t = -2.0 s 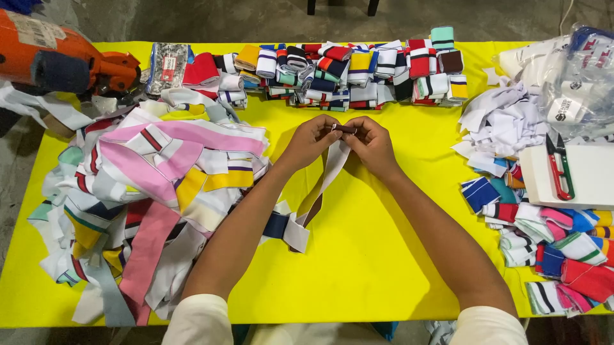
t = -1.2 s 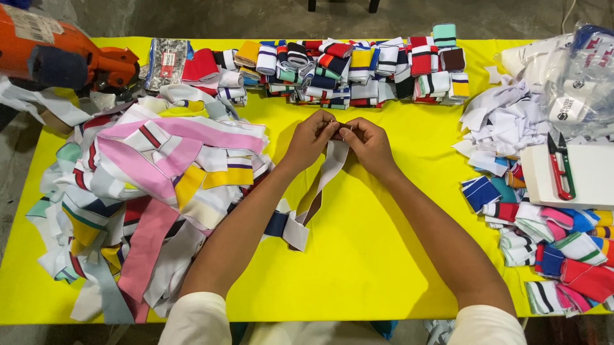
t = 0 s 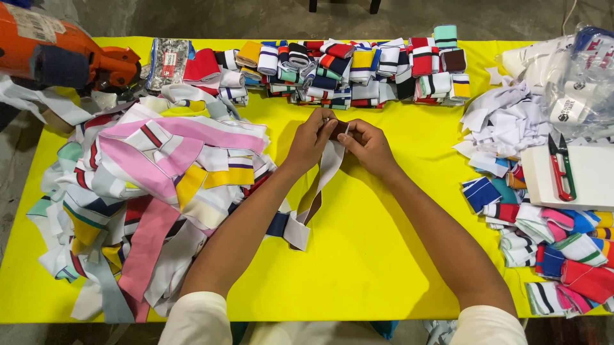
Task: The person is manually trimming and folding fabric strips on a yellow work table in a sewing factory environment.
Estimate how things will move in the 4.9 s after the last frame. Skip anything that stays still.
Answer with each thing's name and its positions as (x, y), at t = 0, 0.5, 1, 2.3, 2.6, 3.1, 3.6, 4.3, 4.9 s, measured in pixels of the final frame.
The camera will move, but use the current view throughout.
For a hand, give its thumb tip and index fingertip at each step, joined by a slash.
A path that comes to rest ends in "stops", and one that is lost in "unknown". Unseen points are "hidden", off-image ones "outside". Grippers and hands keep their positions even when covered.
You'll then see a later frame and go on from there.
left hand: (332, 122)/(335, 119) (345, 131)/(343, 124) (336, 127)/(339, 124) (337, 127)/(347, 120) (341, 128)/(345, 124) (341, 129)/(344, 127) (338, 126)/(342, 124) stops
right hand: (341, 136)/(337, 135) (343, 139)/(336, 137) (347, 135)/(339, 132) (357, 131)/(343, 131) (353, 130)/(346, 126) (350, 130)/(349, 122) (350, 127)/(344, 137) (347, 127)/(345, 145) (348, 131)/(343, 130)

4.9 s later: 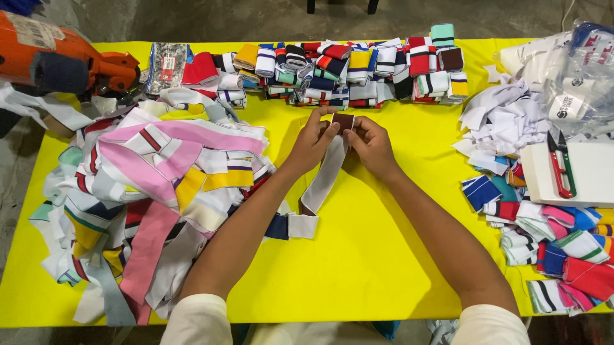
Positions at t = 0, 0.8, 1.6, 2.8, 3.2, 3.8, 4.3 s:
brown and white fabric strip: (330, 166) (332, 167) (332, 165) (325, 165) (309, 158) (318, 160) (318, 167)
left hand: (334, 126)/(335, 114) (336, 134)/(336, 117) (333, 132)/(335, 122) (328, 118)/(331, 115) (299, 102)/(303, 100) (297, 103)/(299, 100) (302, 104)/(303, 101)
right hand: (346, 131)/(341, 130) (344, 133)/(339, 130) (346, 132)/(343, 120) (328, 147)/(323, 139) (301, 197)/(288, 202) (325, 228)/(309, 235) (344, 197)/(346, 200)

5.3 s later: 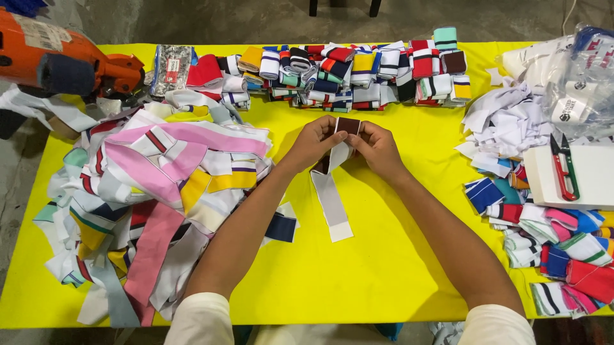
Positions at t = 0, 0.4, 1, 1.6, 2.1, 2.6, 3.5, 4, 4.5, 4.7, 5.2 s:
left hand: (343, 132)/(343, 128) (339, 133)/(343, 124) (333, 129)/(347, 130) (347, 135)/(354, 127) (336, 129)/(342, 125) (339, 130)/(341, 124) (335, 135)/(340, 126) (328, 130)/(340, 123) (334, 127)/(341, 131) (329, 129)/(338, 129) (333, 135)/(339, 129)
right hand: (351, 136)/(347, 136) (352, 133)/(348, 130) (356, 133)/(352, 130) (357, 135)/(354, 111) (350, 133)/(342, 132) (354, 131)/(346, 130) (352, 137)/(348, 128) (351, 135)/(347, 130) (352, 135)/(355, 124) (351, 138)/(364, 110) (345, 139)/(345, 117)

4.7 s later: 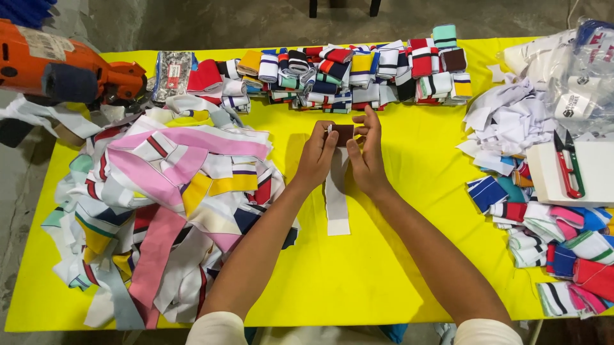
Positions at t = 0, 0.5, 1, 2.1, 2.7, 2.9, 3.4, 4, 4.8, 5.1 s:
brown and white fabric strip: (337, 170) (336, 173) (336, 167) (343, 167) (347, 160) (347, 161) (344, 161) (342, 156) (342, 154) (338, 147)
left hand: (329, 131)/(338, 131) (334, 137)/(340, 131) (332, 133)/(334, 128) (338, 136)/(343, 134) (349, 145)/(344, 116) (349, 146)/(343, 116) (338, 138)/(343, 133) (336, 139)/(341, 131) (335, 138)/(341, 134) (329, 133)/(335, 127)
right hand: (352, 139)/(364, 111) (346, 141)/(345, 119) (346, 141)/(343, 135) (347, 140)/(350, 131) (359, 131)/(354, 128) (360, 130)/(355, 128) (354, 137)/(351, 134) (350, 139)/(347, 133) (347, 140)/(348, 131) (344, 143)/(341, 138)

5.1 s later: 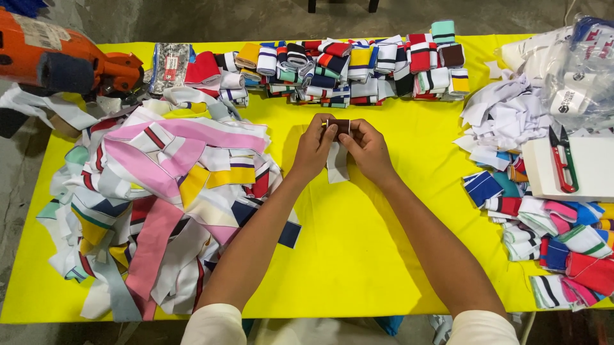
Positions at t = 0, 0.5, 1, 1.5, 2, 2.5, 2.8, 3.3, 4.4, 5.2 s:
brown and white fabric strip: (338, 141) (342, 139) (344, 136) (343, 134) (340, 129) (347, 136) (344, 135) (341, 134) (481, 72) (462, 77)
left hand: (329, 126)/(334, 121) (332, 131)/(339, 121) (337, 131)/(345, 127) (341, 136)/(348, 133) (326, 124)/(333, 119) (324, 120)/(335, 118) (337, 129)/(343, 127) (334, 130)/(339, 127) (371, 168)/(361, 132) (371, 169)/(361, 134)
right hand: (343, 137)/(341, 131) (351, 132)/(348, 125) (350, 132)/(349, 121) (343, 139)/(346, 110) (348, 132)/(343, 124) (363, 125)/(351, 122) (348, 134)/(348, 120) (344, 135)/(343, 128) (488, 69)/(485, 66) (460, 63)/(477, 62)

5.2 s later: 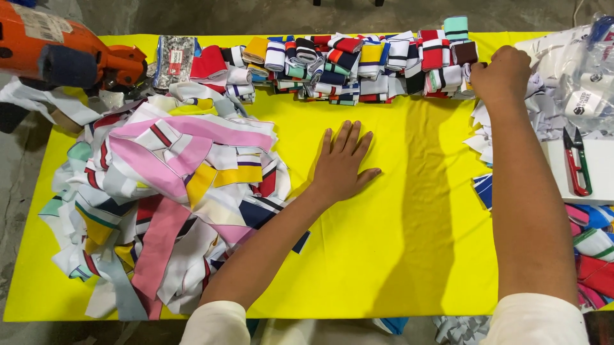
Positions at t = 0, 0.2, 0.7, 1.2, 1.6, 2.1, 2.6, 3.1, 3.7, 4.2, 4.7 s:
pink and white fabric strip: (190, 128) (190, 128) (190, 128) (171, 129) (307, 161) (380, 136) (360, 125) (346, 145) (377, 99) (417, 115) (350, 116)
left hand: (380, 170)/(371, 133) (380, 169)/(370, 132) (378, 168)/(370, 134) (380, 169)/(369, 136) (396, 192)/(395, 184) (381, 159)/(374, 144) (338, 148)/(353, 160) (355, 123)/(371, 150) (318, 149)/(315, 138) (308, 138)/(334, 161) (330, 124)/(347, 107)
right hand: (473, 61)/(491, 60) (480, 72)/(467, 71) (367, 95)/(362, 93) (256, 134)/(246, 131) (416, 72)/(399, 61) (479, 52)/(468, 18) (509, 57)/(497, 39) (371, 151)/(349, 109) (484, 53)/(481, 54) (530, 53)/(528, 45) (348, 144)/(332, 129)

